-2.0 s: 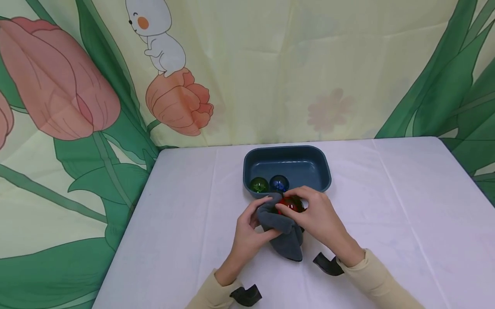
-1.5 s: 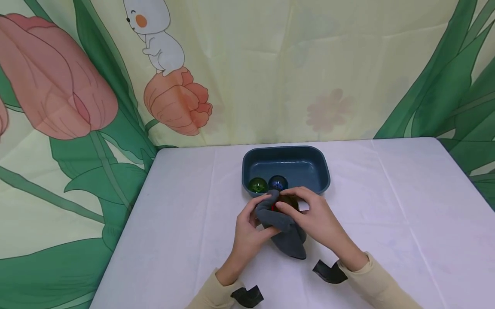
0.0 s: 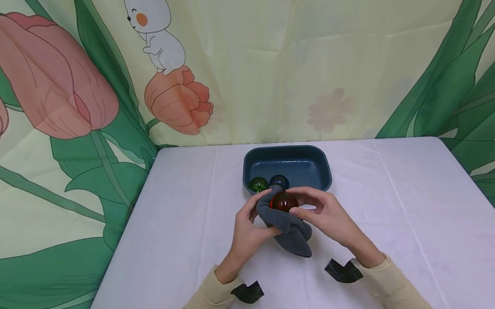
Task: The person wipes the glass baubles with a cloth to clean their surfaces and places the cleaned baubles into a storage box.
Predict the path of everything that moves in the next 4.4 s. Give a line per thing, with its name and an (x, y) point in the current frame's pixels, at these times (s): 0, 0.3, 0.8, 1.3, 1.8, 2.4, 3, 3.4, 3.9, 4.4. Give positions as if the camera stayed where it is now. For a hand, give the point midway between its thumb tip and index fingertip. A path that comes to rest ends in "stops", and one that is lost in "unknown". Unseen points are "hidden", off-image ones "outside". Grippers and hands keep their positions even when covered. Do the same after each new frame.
right hand: (292, 204) (293, 205) (293, 204) (293, 203) (294, 206) (294, 210) (292, 210) (291, 213) (293, 209) (292, 217)

